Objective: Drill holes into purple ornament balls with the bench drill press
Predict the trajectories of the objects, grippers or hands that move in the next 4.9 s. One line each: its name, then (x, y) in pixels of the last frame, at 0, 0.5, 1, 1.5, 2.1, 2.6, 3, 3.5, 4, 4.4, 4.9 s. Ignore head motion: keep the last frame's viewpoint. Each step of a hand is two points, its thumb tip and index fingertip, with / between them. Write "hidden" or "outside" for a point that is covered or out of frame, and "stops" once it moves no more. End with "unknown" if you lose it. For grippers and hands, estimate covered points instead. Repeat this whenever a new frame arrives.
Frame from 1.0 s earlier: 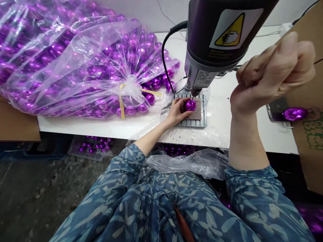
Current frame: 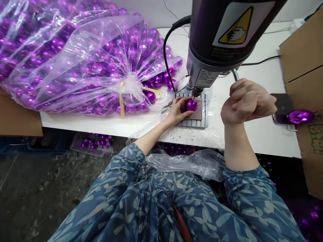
drill press feed lever: (236, 75) (248, 62) (249, 60) (250, 58) (250, 62) (254, 57) (253, 59) (252, 60) (243, 69) (239, 72) (237, 74)
purple ornament ball: (192, 105) (185, 108) hidden hidden hidden hidden hidden hidden hidden hidden hidden
purple ornament ball: (169, 79) (169, 79) (169, 79) (173, 88) (179, 100) (188, 99) (192, 103) stops
left hand: (194, 112)/(191, 99) (191, 115)/(185, 102) (172, 131)/(175, 129) unknown

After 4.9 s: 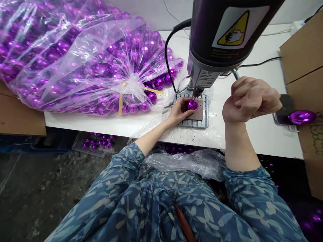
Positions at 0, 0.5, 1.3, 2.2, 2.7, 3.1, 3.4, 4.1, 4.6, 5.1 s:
drill press feed lever: (236, 75) (255, 50) (257, 45) (258, 48) (256, 50) (256, 48) (256, 49) (253, 50) (254, 49) (240, 69)
purple ornament ball: (159, 83) (159, 83) (159, 83) (166, 91) (181, 96) (189, 95) (182, 95) (191, 101) (192, 105) (192, 105)
left hand: (196, 111)/(192, 100) (196, 111)/(191, 100) (167, 107)/(173, 105) (164, 90)/(164, 87) (168, 100)/(168, 94) (191, 94)/(188, 89) (184, 94)/(180, 89) (192, 105)/(189, 97) (194, 112)/(192, 100) (195, 112)/(191, 100)
right hand: (251, 89)/(243, 99) outside/(305, 6) outside/(293, 2) outside/(292, 10) unknown

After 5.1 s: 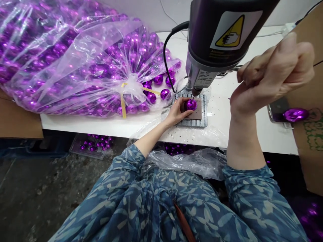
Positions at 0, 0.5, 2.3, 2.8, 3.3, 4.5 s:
drill press feed lever: (237, 69) (234, 72) hidden hidden (247, 60) (245, 61)
purple ornament ball: (165, 94) (165, 94) (166, 91) (163, 90) (175, 98) (191, 105)
left hand: (194, 111)/(189, 100) (193, 111)/(189, 100) (172, 94)/(169, 88) (169, 87)/(167, 86) (172, 93)/(174, 90) (194, 109)/(191, 100)
right hand: (296, 39)/(264, 74) (264, 74)/(252, 91) unknown

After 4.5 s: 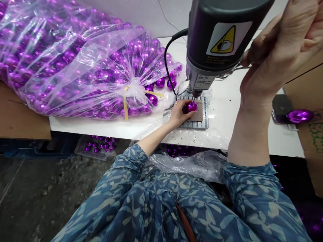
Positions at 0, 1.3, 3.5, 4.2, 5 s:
drill press feed lever: (241, 65) (232, 75) (243, 61) (241, 64) (243, 66)
purple ornament ball: (172, 84) (172, 84) (172, 82) (179, 104) (189, 105)
left hand: (195, 111)/(192, 102) (195, 112)/(191, 102) (174, 88)/(176, 82) (178, 104)/(176, 99) (191, 106)/(187, 101)
right hand: outside/(274, 36) (261, 70)/(249, 91) outside/(276, 40) outside/(280, 39) outside/(276, 40)

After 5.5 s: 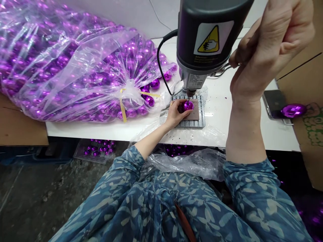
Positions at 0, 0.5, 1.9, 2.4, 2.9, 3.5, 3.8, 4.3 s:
drill press feed lever: (230, 64) (223, 72) hidden hidden (231, 61) (230, 60) (227, 65) (223, 73)
purple ornament ball: (155, 84) (155, 84) (155, 84) (158, 84) (182, 103) (188, 106) stops
left hand: (192, 111)/(187, 102) (192, 111)/(187, 102) (171, 118)/(174, 119) (162, 89)/(159, 81) (183, 104)/(181, 98) (190, 112)/(188, 101) stops
right hand: outside/(262, 40) (255, 60)/(241, 87) unknown

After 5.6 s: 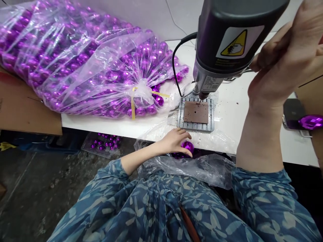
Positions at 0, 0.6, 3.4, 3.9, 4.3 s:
purple ornament ball: hidden hidden hidden (169, 96) (181, 108)
left hand: (195, 150)/(190, 138) (166, 100)/(168, 94) (164, 97)/(167, 95) (169, 89)/(170, 90) (178, 101)/(180, 100)
right hand: outside/(293, 40) outside/(283, 43) outside/(274, 48) outside/(275, 52) (321, 1)/(275, 53)

